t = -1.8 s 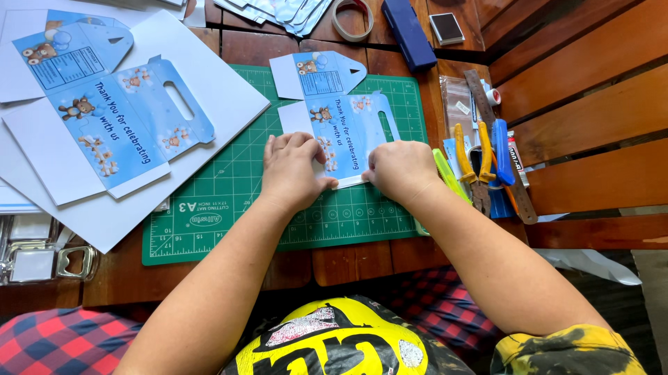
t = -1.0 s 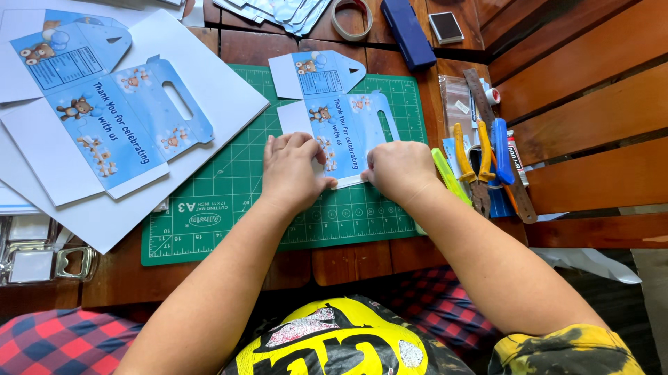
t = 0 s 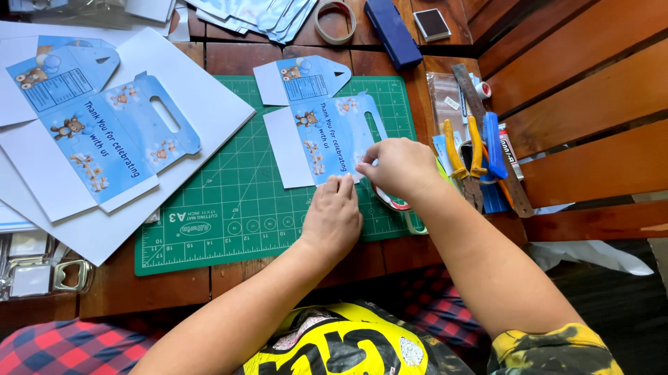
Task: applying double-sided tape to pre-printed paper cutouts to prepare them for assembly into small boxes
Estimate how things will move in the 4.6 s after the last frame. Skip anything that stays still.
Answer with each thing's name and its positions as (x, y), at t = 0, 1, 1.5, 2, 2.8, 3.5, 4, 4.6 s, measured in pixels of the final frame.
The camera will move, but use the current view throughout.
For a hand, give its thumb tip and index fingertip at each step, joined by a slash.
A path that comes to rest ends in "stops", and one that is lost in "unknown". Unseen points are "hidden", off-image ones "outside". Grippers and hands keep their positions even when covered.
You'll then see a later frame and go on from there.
white double-sided tape roll: (394, 191) (388, 172) (361, 164) (365, 151) (369, 152) stops
scissors with pale green handles: (410, 214) (410, 214) (410, 214) (410, 214) (400, 219) (387, 213) stops
left hand: (357, 209)/(350, 182) (347, 215)/(338, 188) (354, 186)/(349, 151) (347, 169)/(343, 168) (350, 168)/(346, 164) (349, 167)/(346, 163) (349, 167)/(347, 163) (352, 166)/(351, 163)
right hand: (366, 165)/(368, 167) (364, 165)/(366, 161) (365, 170)/(364, 160) (430, 189)/(438, 171) (390, 252)/(401, 216) (372, 243)/(385, 214) (373, 237)/(383, 211) (375, 237)/(383, 212)

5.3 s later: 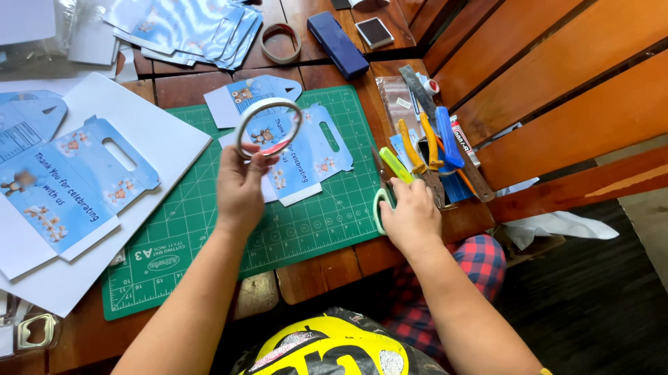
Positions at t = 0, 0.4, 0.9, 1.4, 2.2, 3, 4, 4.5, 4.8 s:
blue printed box cutout: (280, 139) (280, 139) (280, 139) (283, 138) outside outside stops
blue printed box cutout: (47, 177) (47, 177) (47, 177) (47, 177) (47, 177) (47, 177) (31, 173) (12, 68) (213, 93)
white double-sided tape roll: (268, 127) (256, 142) (248, 142) (251, 141) (196, 131) (217, 152) (349, 184) (358, 196) (378, 189)
scissors with pale green handles: (384, 187) (370, 228) stops
left hand: (259, 155)/(260, 151) (242, 163)/(241, 163) (235, 165)/(236, 163) (237, 162)/(238, 162) (196, 159)/(198, 158) (226, 163)/(226, 157) (95, 234)/(85, 220) (19, 185)/outside (244, 177)/(255, 152)
right hand: (383, 204)/(392, 180) (289, 219)/(292, 194) (329, 175)/(341, 161) (337, 154)/(346, 144) (277, 24)/(283, 13) (205, 146)/(194, 121) (372, 165)/(356, 160) (396, 164)/(368, 173) (428, 172)/(402, 176)

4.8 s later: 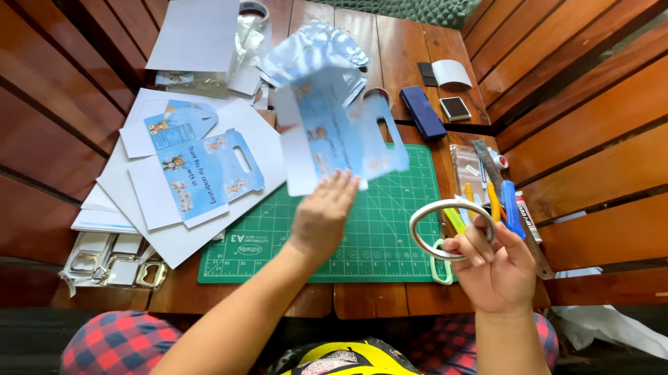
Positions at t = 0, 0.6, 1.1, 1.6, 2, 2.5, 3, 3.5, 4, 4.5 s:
blue printed box cutout: (334, 130) (361, 179) stops
white double-sided tape roll: (451, 229) (418, 238) (409, 228) (421, 232) (410, 268) (401, 253) stops
left hand: (337, 197)/(352, 179) (368, 237)/(378, 223) (395, 227)/(395, 221) (384, 224)/(385, 222) (347, 219)/(349, 216) stops
right hand: (498, 225)/(475, 223) (456, 237)/(436, 228) (410, 239)/(408, 232) (416, 226)/(418, 224) (390, 245)/(390, 248) (372, 231)/(375, 230) stops

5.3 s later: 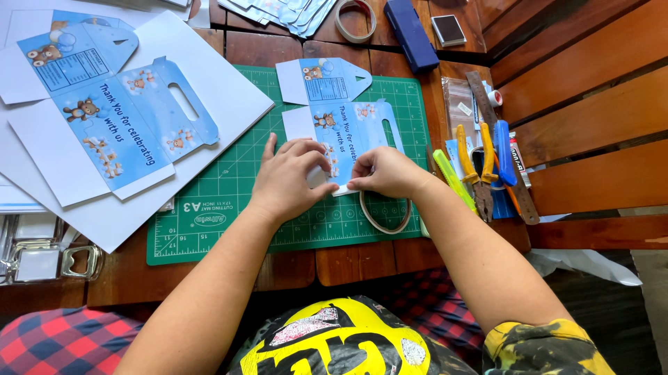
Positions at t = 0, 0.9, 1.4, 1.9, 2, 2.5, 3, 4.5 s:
white double-sided tape roll: (385, 208) (405, 188) hidden hidden hidden hidden hidden (397, 180)
left hand: (333, 186)/(327, 174) (340, 192)/(329, 171) (338, 191)/(328, 171) (339, 191)/(328, 171) (339, 191)/(328, 171) (342, 190)/(331, 171) (353, 185)/(329, 158) (387, 223)/(368, 186)
right hand: (353, 188)/(355, 185) (367, 180)/(372, 182) (372, 179)/(379, 181) (371, 178)/(380, 180) (371, 179)/(380, 179) (372, 180)/(381, 180) (372, 179)/(380, 180) (379, 164)/(386, 159)

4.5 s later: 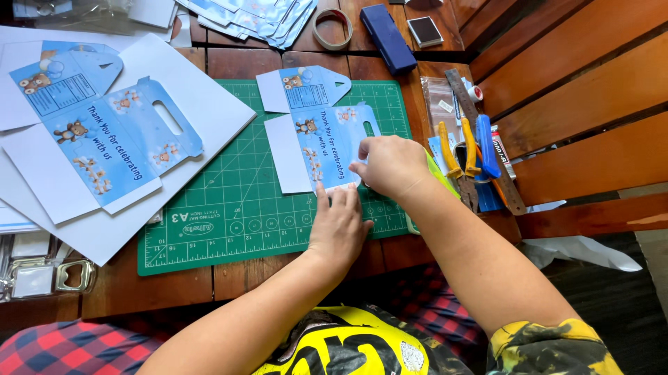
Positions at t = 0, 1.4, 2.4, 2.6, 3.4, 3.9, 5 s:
white double-sided tape roll: (378, 179) (366, 154) (370, 154) (370, 154) (371, 154) (365, 149) (296, 122)
scissors with pale green handles: (411, 221) (426, 190) (384, 220) (380, 218) (378, 214) (388, 216) (428, 194)
left hand: (372, 222)/(352, 188) (355, 178)/(350, 172) (359, 175)/(355, 170) (359, 175)/(355, 169) (360, 175)/(356, 170) (356, 168)/(351, 163) (292, 147)/(289, 141)
right hand: (359, 164)/(366, 160) (420, 213)/(425, 186) (375, 258)/(390, 224) (371, 256)/(386, 223) (368, 250)/(382, 220) (381, 244)/(389, 218) (347, 196)/(359, 180)

